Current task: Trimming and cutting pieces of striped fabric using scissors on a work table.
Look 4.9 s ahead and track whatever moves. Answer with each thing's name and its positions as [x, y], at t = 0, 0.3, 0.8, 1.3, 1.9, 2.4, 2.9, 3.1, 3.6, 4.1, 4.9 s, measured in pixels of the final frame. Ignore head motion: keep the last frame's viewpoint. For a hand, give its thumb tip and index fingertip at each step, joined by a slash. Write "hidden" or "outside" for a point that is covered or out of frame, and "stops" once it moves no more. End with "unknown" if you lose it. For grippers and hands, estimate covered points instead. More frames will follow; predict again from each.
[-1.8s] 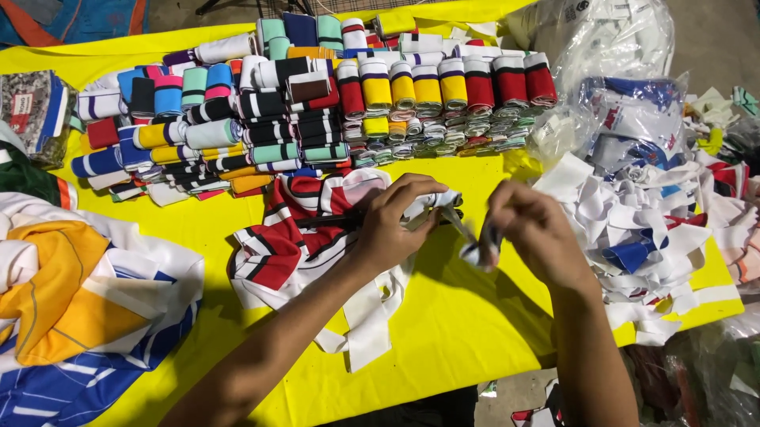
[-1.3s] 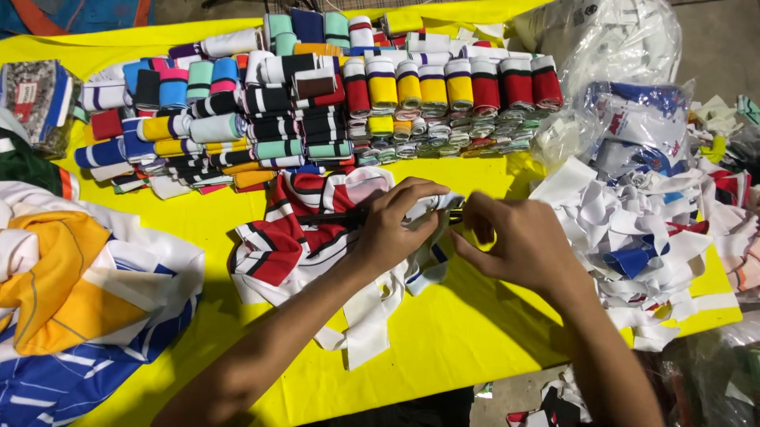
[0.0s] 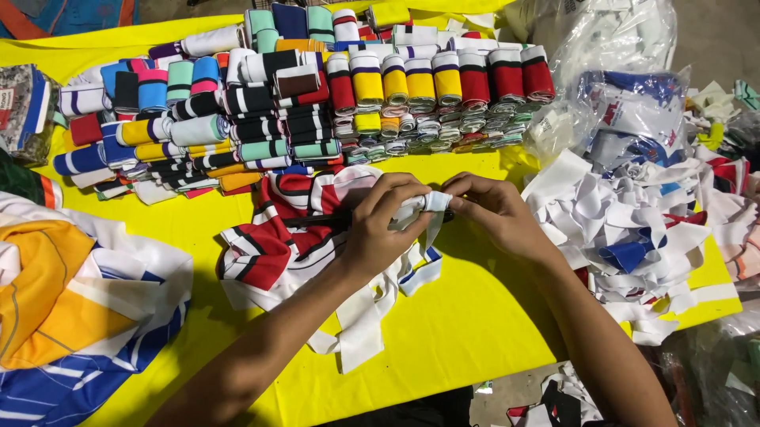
white fabric strip with blue stripe: [430, 213] [430, 217] [430, 215] [432, 227] [429, 224] [417, 223] [435, 217] [433, 220] [437, 216] [426, 217] [427, 220]
left hand: [431, 207]/[431, 189] [428, 211]/[435, 195] [424, 212]/[436, 190] [435, 219]/[433, 209] [432, 232]/[423, 208] [426, 232]/[420, 192] [426, 216]/[428, 203] [423, 218]/[427, 205] [421, 220]/[422, 203] [420, 211]/[428, 199] [426, 215]/[434, 204]
right hand: [451, 201]/[439, 202] [441, 225]/[437, 201] [438, 208]/[443, 197] [450, 209]/[426, 213] [440, 200]/[432, 192] [419, 210]/[396, 192] [448, 260]/[453, 219] [427, 272]/[434, 266] [408, 307]/[406, 263] [456, 241]/[455, 222] [442, 211]/[426, 218]

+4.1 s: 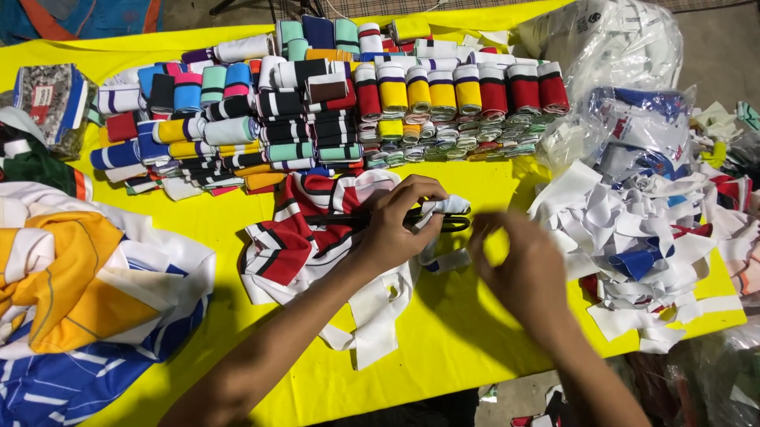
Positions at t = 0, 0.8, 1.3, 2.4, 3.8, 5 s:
left hand: [437, 210]/[447, 198] [443, 215]/[452, 203] [453, 223]/[453, 203] [452, 227]/[451, 203] [453, 220]/[439, 183] [447, 216]/[432, 182]
right hand: [472, 240]/[472, 222] [458, 212]/[442, 218] [452, 201]/[438, 207] [450, 198]/[440, 192] [459, 200]/[460, 194] [457, 206]/[468, 209]

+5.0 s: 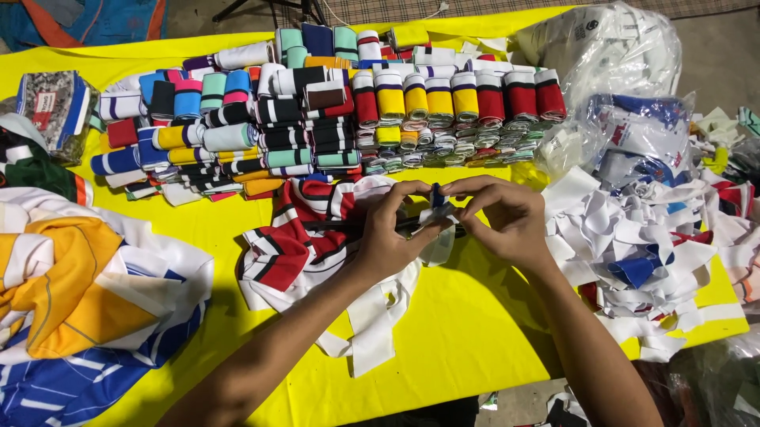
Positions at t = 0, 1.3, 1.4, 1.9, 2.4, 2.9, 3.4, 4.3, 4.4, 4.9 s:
white fabric strip with blue stripe: [438, 219] [447, 221] [446, 224] [429, 228] [440, 220] [440, 219] [442, 222] [442, 232] [441, 235] [438, 227]
left hand: [444, 224]/[428, 190] [444, 224]/[446, 218] [443, 226]/[448, 217] [437, 220]/[449, 209] [439, 220]/[447, 204] [442, 223]/[449, 203] [437, 224]/[449, 207] [445, 236]/[446, 221] [449, 239]/[448, 226] [449, 231]/[442, 203]
right hand: [453, 215]/[463, 217] [458, 239]/[458, 237] [447, 253]/[448, 250] [458, 225]/[469, 231] [449, 234]/[445, 216] [445, 228]/[443, 215] [448, 230]/[444, 210] [451, 212]/[443, 214] [448, 211]/[442, 213] [456, 200]/[446, 198]

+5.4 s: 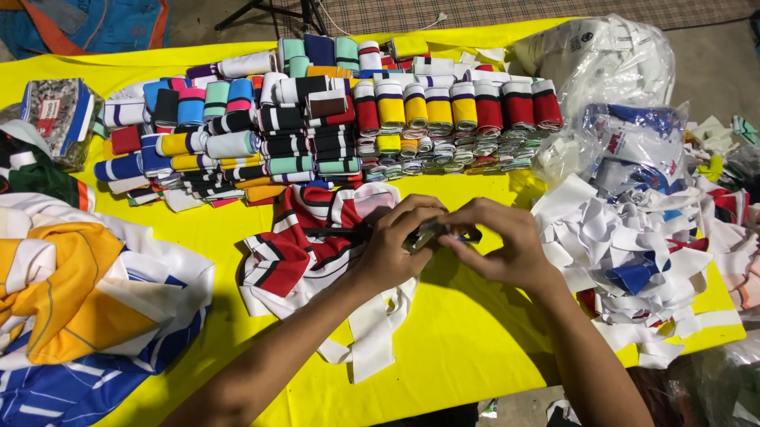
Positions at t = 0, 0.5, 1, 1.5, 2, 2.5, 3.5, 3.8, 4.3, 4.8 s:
left hand: [441, 234]/[446, 218] [431, 231]/[449, 224] [444, 230]/[448, 216] [441, 229]/[448, 219] [443, 235]/[448, 223] [447, 244]/[453, 228] [457, 245]/[459, 223] [463, 240]/[472, 224] [459, 228]/[468, 206] [457, 228]/[466, 203]
right hand: [443, 239]/[439, 219] [438, 272]/[430, 258] [471, 231]/[470, 223] [470, 215]/[448, 213] [459, 225]/[446, 235] [458, 236]/[448, 241] [457, 207]/[452, 194] [468, 190]/[466, 180] [439, 270]/[451, 258] [466, 245]/[464, 260]

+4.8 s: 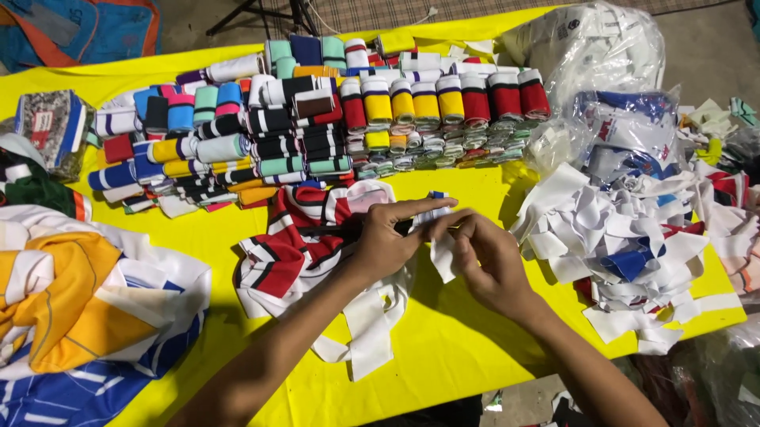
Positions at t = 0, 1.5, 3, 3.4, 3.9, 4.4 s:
white fabric strip with blue stripe: [437, 229] [447, 213] [432, 208] [431, 208] [433, 211] [433, 215]
left hand: [445, 222]/[453, 197] [446, 227]/[446, 218] [446, 207]/[447, 201] [445, 216]/[444, 212] [445, 215]/[443, 202] [439, 208]/[441, 198]
right hand: [453, 238]/[453, 254] [466, 194]/[466, 157] [441, 230]/[444, 233] [440, 217]/[452, 226] [445, 211]/[452, 191] [442, 225]/[447, 191]

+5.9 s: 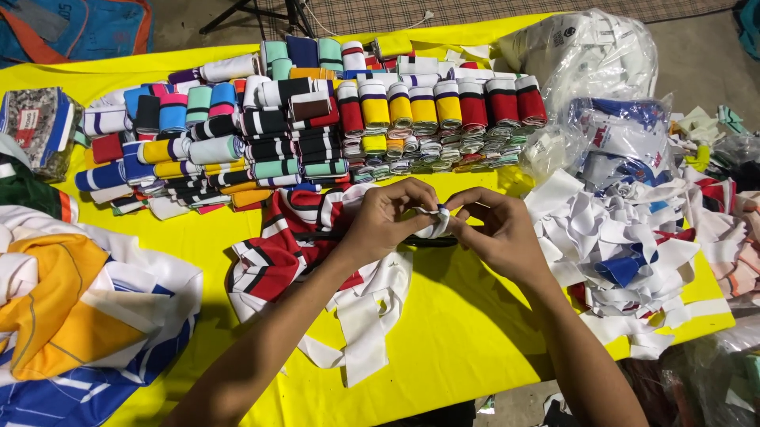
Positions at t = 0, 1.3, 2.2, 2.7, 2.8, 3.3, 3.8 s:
black scissors: [354, 236] [354, 236] [368, 237] [378, 244] [381, 245] [385, 246] [387, 249]
white fabric strip with blue stripe: [433, 222] [436, 226] [433, 232] [437, 251] [439, 255] stops
left hand: [438, 220]/[435, 209] [409, 234]/[408, 240] [416, 268]/[402, 280] [432, 304]/[404, 316] [435, 315]/[414, 331] [435, 283]/[437, 295] [436, 285]/[422, 304]
right hand: [449, 225]/[446, 208] [479, 188]/[476, 185] [462, 176]/[468, 185] [440, 172]/[450, 182] [442, 173]/[449, 179] [446, 189]/[451, 195] [441, 181]/[443, 188]

